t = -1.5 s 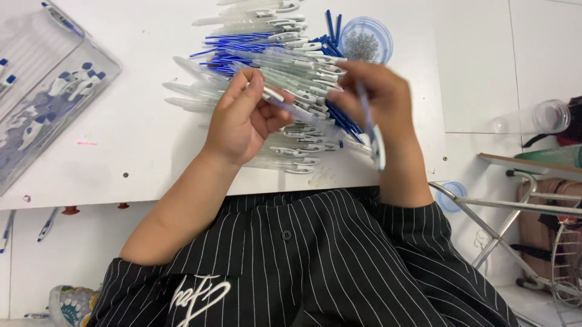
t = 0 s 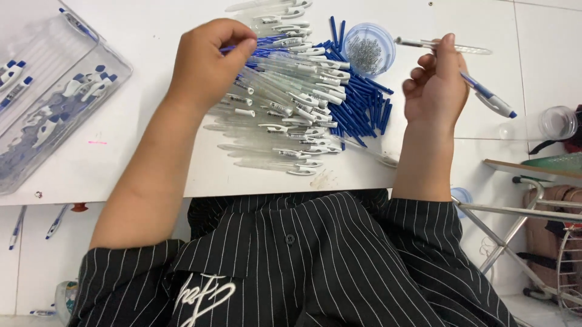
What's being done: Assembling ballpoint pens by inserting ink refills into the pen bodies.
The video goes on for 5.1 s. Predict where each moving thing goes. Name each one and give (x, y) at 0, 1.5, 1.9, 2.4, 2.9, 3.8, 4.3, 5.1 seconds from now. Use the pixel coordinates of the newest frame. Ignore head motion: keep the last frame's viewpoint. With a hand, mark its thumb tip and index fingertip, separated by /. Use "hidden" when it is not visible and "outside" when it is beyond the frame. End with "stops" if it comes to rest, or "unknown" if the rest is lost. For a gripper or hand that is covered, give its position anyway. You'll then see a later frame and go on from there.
blue and white ballpoint pen: (482, 91) (330, 99) (415, 105) (366, 105) (347, 105) (395, 87) (384, 110) (369, 121)
clear pen body with white clip: hidden hidden hidden (283, 102) (293, 87) (297, 118) (286, 121) (296, 129)
dark blue pen plunger: hidden hidden hidden hidden hidden (333, 74) (319, 66) (328, 82)
left hand: (253, 44)/(257, 41) (206, 150)/(209, 151) (234, 114)/(242, 122) (280, 74)/(291, 94) (299, 88)/(302, 74) (302, 127)/(330, 80) (296, 119)/(321, 74) (303, 135)/(322, 79)
right hand: (450, 36)/(434, 48) (322, 67)/(333, 67) (353, 79)/(360, 82) (316, 78)/(316, 81) (305, 84)/(304, 77) (344, 61)/(333, 67) (370, 89)/(328, 65) (341, 80)/(330, 67)

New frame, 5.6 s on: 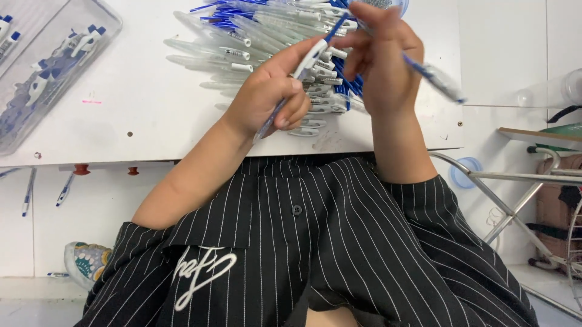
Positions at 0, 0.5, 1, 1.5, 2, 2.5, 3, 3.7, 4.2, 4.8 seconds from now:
blue and white ballpoint pen: (421, 71) (377, 89) (382, 93) (403, 84) (391, 60) (352, 130) (428, 86) (449, 73) (445, 62) outside
clear pen body with white clip: (289, 91) (298, 93) (297, 93) (311, 112) (282, 85) (306, 69) (372, 40) (395, 28) (364, 61) (408, 37)
dark blue pen plunger: (337, 26) (328, 39) (335, 20) (346, 58) (378, 35) hidden hidden hidden hidden hidden
thin blue ink refill: hidden hidden hidden hidden hidden hidden (349, 49) (308, 54) (312, 40) hidden
left hand: (299, 88)/(327, 38) (305, 95)/(323, 40) (307, 92)/(321, 35) (319, 113)/(341, 53) (296, 71)/(309, 27) (270, 32)/(274, 34) (289, 50)/(297, 50) (297, 55)/(302, 58) (296, 43)/(303, 44) unknown
right hand: (395, 14)/(349, 9) (333, 47)/(323, 27) (325, 58)/(321, 39) (360, 32)/(340, 34) (370, 37)/(379, 32) (307, 89)/(310, 64) (386, 30)/(365, 31) (425, 13)/(396, 21) (376, 25)/(361, 26) outside/(404, 6)

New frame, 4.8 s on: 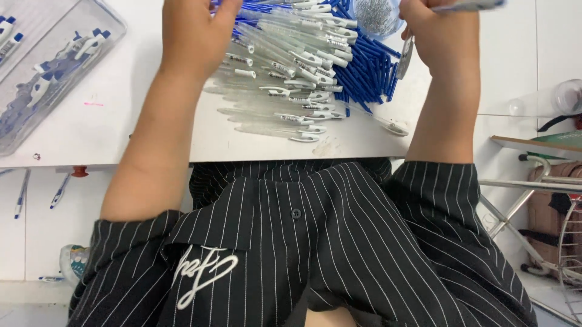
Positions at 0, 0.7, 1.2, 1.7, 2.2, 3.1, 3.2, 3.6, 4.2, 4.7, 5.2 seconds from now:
blue and white ballpoint pen: (462, 5) (335, 57) (355, 71) (432, 79) (378, 100) (396, 84) (414, 76) (381, 97) (371, 110) (385, 92) (403, 50)
clear pen body with white clip: hidden hidden hidden (71, 29) (302, 67) (294, 113) (296, 113) (289, 108) (293, 109) (298, 110) (282, 103)
dark blue pen plunger: hidden hidden hidden hidden (324, 11) (333, 64) (342, 57) (327, 38) (325, 41) (338, 55) (374, 41)
right hand: (410, 1)/(404, 18) (301, 38)/(313, 21) (309, 45)/(316, 26) (388, 35)/(358, 16) (327, 73)/(337, 62) (342, 48)/(328, 57) (359, 36)/(344, 47) (332, 70)/(311, 63) (324, 77)/(310, 58) (338, 50)/(325, 61) (373, 41)/(376, 54)

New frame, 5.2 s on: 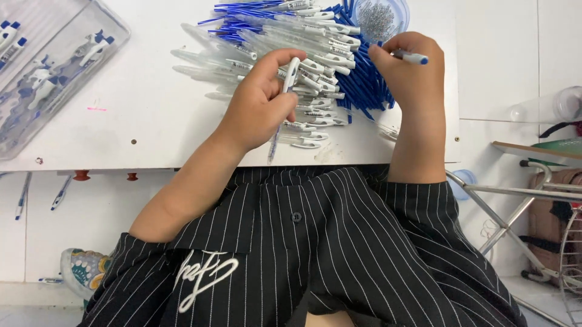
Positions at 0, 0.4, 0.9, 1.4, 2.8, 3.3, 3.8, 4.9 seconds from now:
blue and white ballpoint pen: (405, 56) (392, 95) (414, 84) (456, 71) (286, 67) (335, 68) (393, 60) (341, 60)
clear pen body with white clip: (283, 109) (299, 83) (370, 45) (413, 28) hidden hidden hidden hidden
thin blue ink refill: hidden hidden (345, 59) (318, 60) hidden hidden hidden hidden
left hand: (289, 97)/(305, 59) (267, 48)/(270, 50) (301, 74)/(306, 73) (311, 63)/(311, 66) outside/(192, 3) (46, 86)/(26, 81) unknown
right hand: (375, 47)/(377, 59) (335, 76)/(345, 45) (369, 41)/(358, 47) (425, 20)/(409, 32) (288, 44)/(308, 45) (328, 37)/(333, 36) (350, 35)/(349, 24) (301, 38)/(295, 23)

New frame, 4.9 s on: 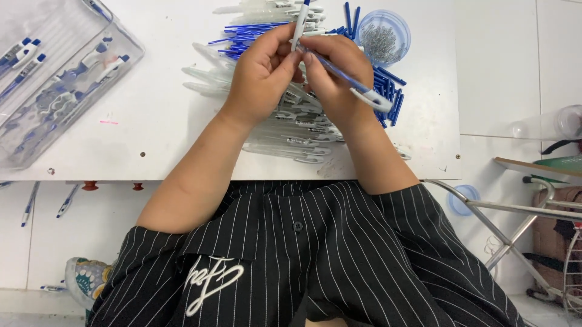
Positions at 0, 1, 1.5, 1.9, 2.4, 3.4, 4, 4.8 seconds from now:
blue and white ballpoint pen: (346, 78) (385, 75) (335, 105) (375, 68) (445, 66) (372, 108) (413, 95) (424, 113)
clear pen body with white clip: (292, 53) (281, 78) (288, 81) (291, 87) (292, 74) (312, 65) (357, 59) (414, 77)
dark blue pen plunger: (306, 3) (312, 19) (316, 19) (324, 29) (393, 65) hidden hidden hidden
thin blue ink refill: hidden hidden hidden hidden hidden hidden (278, 51) (236, 48)
left hand: (300, 53)/(308, 26) (285, 82)/(308, 35) (292, 79)/(307, 30) (297, 88)/(318, 38) (291, 83)/(315, 51) (265, 37)/(267, 43) (263, 37)/(300, 37) (248, 36)/(270, 37)
right hand: (308, 56)/(302, 43) (345, 38)/(325, 23) (305, 66)/(296, 52) (339, 34)/(330, 21) (397, 43)/(400, 53) (325, 87)/(327, 62) (378, 53)/(364, 55) (401, 65)/(403, 57)

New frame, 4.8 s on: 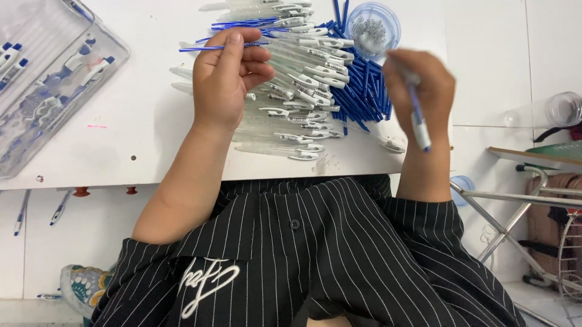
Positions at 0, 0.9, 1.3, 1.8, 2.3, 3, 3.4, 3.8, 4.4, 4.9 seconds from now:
blue and white ballpoint pen: (416, 107) (291, 75) (351, 67) (390, 46) (407, 45) (450, 73) (376, 100) (352, 105) (372, 92) (386, 87)
thin blue ink refill: (223, 47) (187, 37) (189, 19) (246, 16) hidden hidden hidden hidden hidden hidden
blue and white ballpoint pen: hidden hidden hidden hidden hidden hidden (265, 77) (277, 83) (279, 101) (280, 109)
left hand: (235, 34)/(257, 35) (194, 24)/(218, 35) (205, 9)/(231, 29) (250, 27)/(230, 25) unknown
right hand: (391, 60)/(393, 52) (249, 69)/(262, 46) (306, 31)/(307, 33) (394, 37)/(381, 36) (386, 20)/(390, 8) (406, 16)/(385, 1) (319, 80)/(323, 64) (295, 85)/(297, 76) (328, 55)/(312, 45) (334, 50)/(320, 49)

